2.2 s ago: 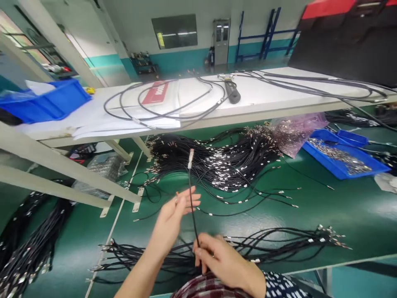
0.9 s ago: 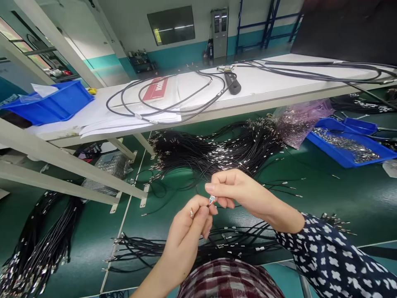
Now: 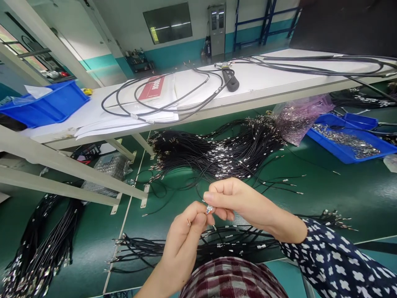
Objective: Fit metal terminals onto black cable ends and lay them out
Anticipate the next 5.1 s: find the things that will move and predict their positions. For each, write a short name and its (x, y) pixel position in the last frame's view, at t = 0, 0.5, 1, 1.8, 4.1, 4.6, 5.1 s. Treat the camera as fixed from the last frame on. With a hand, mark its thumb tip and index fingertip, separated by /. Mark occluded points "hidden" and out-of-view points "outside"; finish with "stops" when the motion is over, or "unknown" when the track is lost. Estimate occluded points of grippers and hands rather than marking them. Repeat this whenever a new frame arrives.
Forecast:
black cable with metal terminals: (212, 220) (207, 217) (207, 218) (209, 224) hidden outside (247, 237)
right hand: (202, 197)/(220, 212) (205, 201)/(217, 215) (205, 206)/(212, 216) (208, 210)/(212, 213) unknown

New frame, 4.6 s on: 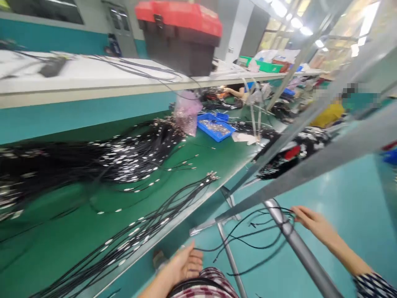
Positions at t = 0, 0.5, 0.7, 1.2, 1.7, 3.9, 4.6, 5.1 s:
black cable with metal terminals: (239, 228) (139, 223) hidden hidden hidden hidden hidden hidden
black cable with metal terminals: hidden (127, 208) (126, 209) (121, 237) (84, 264) (111, 224) (31, 238) (28, 220)
left hand: (195, 238)/(198, 253) (119, 241)/(122, 247) (107, 242)/(110, 246) (87, 219)/(96, 220) (44, 225)/(55, 228) outside outside/(27, 188) (8, 220)/(33, 216)
right hand: (292, 205)/(294, 213) (165, 214)/(164, 211) (118, 218)/(119, 211) (137, 226)/(128, 237) (158, 187)/(155, 195) (164, 168)/(171, 174) (22, 255)/(27, 262) outside/(16, 200)

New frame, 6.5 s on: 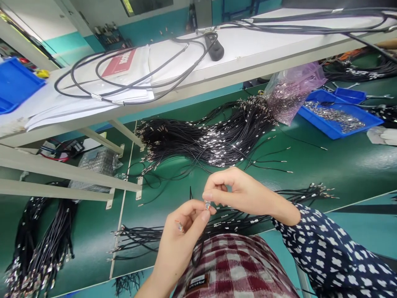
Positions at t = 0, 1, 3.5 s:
black cable with metal terminals: (198, 211) (220, 206) hidden
left hand: (209, 211)/(212, 213) (208, 205)/(211, 207) (155, 194)/(154, 195)
right hand: (204, 200)/(211, 210) (206, 177)/(208, 185) (260, 170)/(260, 173)

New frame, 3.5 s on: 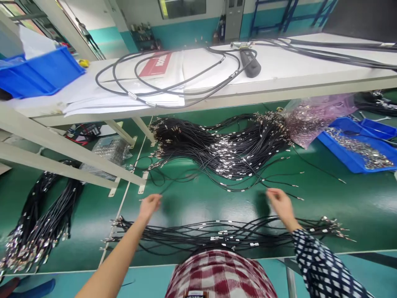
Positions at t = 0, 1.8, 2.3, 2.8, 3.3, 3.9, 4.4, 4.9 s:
black cable with metal terminals: (226, 190) (146, 246) (135, 248) (242, 247) (228, 198) (223, 197) (216, 196) (209, 212)
left hand: (158, 192)/(157, 193) (124, 219)/(133, 215) (84, 221)/(97, 217) (208, 237)/(210, 233) (212, 228)/(208, 228) (212, 229)/(218, 235) (183, 204)/(188, 224) (200, 188)/(203, 191)

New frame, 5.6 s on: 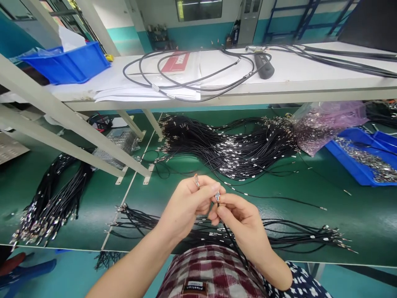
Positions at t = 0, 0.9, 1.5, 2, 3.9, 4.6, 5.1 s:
black cable with metal terminals: (226, 228) (229, 215) (219, 228) hidden hidden hidden hidden
pair of black cables with metal terminals: hidden hidden hidden (229, 183) (233, 208) (224, 208) (223, 218)
left hand: (221, 184)/(221, 198) (206, 184)/(207, 182) (121, 195)/(119, 209) (199, 168)/(200, 171) unknown
right hand: (217, 208)/(213, 201) (242, 194)/(239, 188) (374, 222)/(365, 223) (239, 178)/(240, 179) (234, 184)/(225, 179) (213, 209)/(214, 214) (212, 218)/(214, 223)

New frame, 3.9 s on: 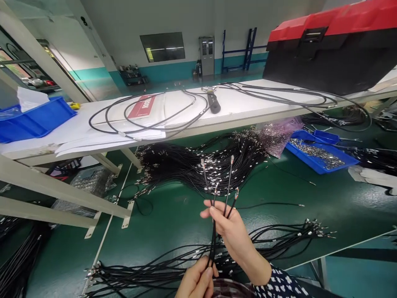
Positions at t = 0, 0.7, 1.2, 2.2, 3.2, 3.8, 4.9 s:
pair of black cables with metal terminals: (215, 232) (206, 234) (205, 246) (212, 235) (209, 245) (210, 245) (208, 241)
right hand: (211, 206)/(204, 203) (196, 239)/(199, 244) (197, 249)/(200, 255) (198, 217)/(212, 233) (196, 225)/(198, 223) (199, 222)/(201, 229) (196, 219)/(201, 220)

